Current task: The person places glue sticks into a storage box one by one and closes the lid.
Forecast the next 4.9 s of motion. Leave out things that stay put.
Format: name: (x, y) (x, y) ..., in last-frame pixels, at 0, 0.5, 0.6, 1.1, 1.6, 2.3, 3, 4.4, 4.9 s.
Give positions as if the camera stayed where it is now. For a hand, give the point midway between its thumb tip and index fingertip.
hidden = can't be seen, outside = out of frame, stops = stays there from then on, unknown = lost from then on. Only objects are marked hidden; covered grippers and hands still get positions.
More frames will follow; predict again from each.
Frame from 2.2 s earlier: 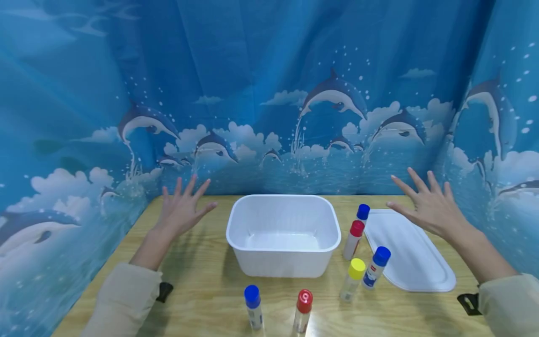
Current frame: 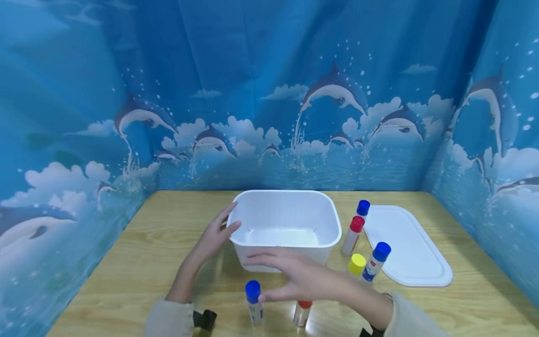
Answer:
blue-capped glue stick: (254, 302) (254, 302) (254, 302) (254, 302) (255, 302) (256, 285) (253, 258) (253, 209) (251, 221)
right hand: (249, 281) (249, 288) (249, 289) (249, 292) (250, 292) (250, 272) (248, 238) (248, 191) (245, 205)

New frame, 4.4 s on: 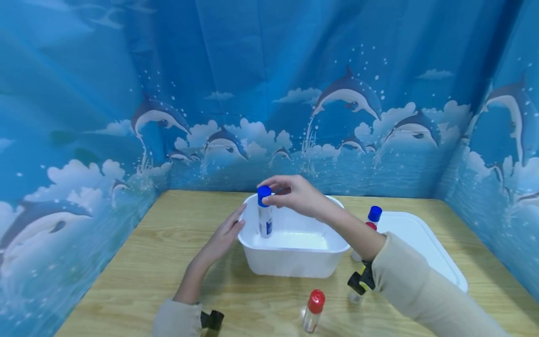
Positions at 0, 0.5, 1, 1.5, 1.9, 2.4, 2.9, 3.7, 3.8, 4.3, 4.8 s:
blue-capped glue stick: (265, 212) (263, 223) (260, 232) (260, 241) stops
right hand: (261, 193) (257, 207) (256, 219) (256, 230) (256, 234) (255, 235) (264, 217) (312, 279) (311, 285) (311, 295) (309, 300)

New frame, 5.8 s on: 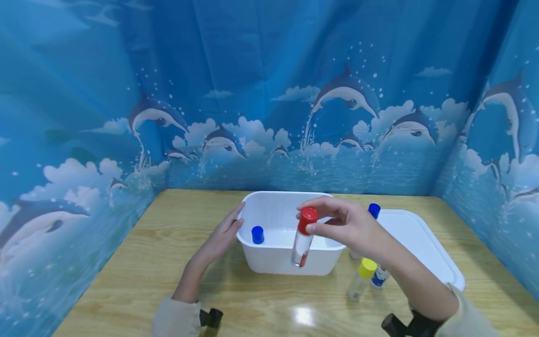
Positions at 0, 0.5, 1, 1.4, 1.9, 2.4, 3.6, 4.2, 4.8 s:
red-capped clear glue stick: (304, 237) (293, 210) (281, 211) (278, 220) (276, 229) (275, 237) stops
right hand: (302, 218) (290, 190) (277, 194) (274, 205) (271, 218) (269, 230) (270, 231) (294, 213) (358, 243)

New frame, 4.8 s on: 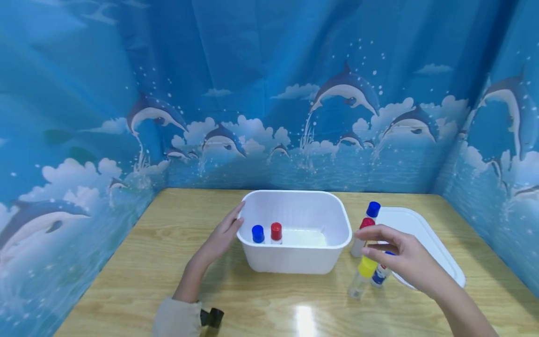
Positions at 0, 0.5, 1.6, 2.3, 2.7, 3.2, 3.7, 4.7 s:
yellow-capped clear glue stick: (362, 278) (363, 278) (363, 270) (357, 239) (346, 218) (326, 203) (309, 212) (298, 231)
right hand: (358, 241) (361, 258) (359, 253) (355, 215) (344, 195) (323, 180) (304, 193) (292, 220)

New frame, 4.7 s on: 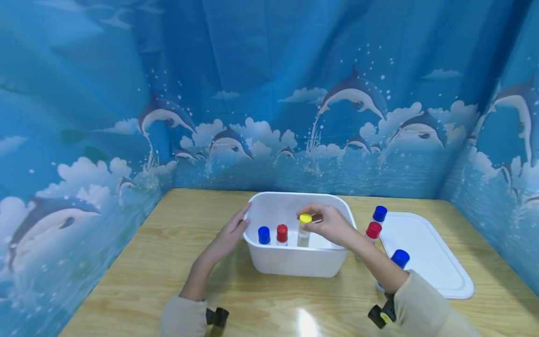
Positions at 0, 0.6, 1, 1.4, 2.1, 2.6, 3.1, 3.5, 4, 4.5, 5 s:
blue-capped glue stick with blue and white label: (396, 264) (396, 264) (396, 264) (396, 264) (396, 264) (396, 264) (395, 270) (395, 270) (396, 257) (391, 230) (365, 209)
right hand: (298, 222) (298, 234) (298, 234) (298, 236) (313, 223) (382, 228) (394, 251) (394, 253) (395, 239) (392, 208) (366, 185)

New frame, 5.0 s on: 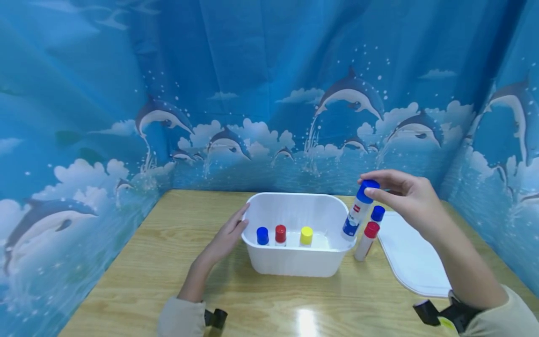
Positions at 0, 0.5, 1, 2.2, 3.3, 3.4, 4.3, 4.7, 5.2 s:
blue-capped glue stick with blue and white label: (360, 210) (330, 199) (303, 193) (281, 211) (279, 221) stops
right hand: (363, 185) (331, 172) (301, 168) (276, 197) (274, 212) (274, 213) (315, 193) (356, 199) (370, 220)

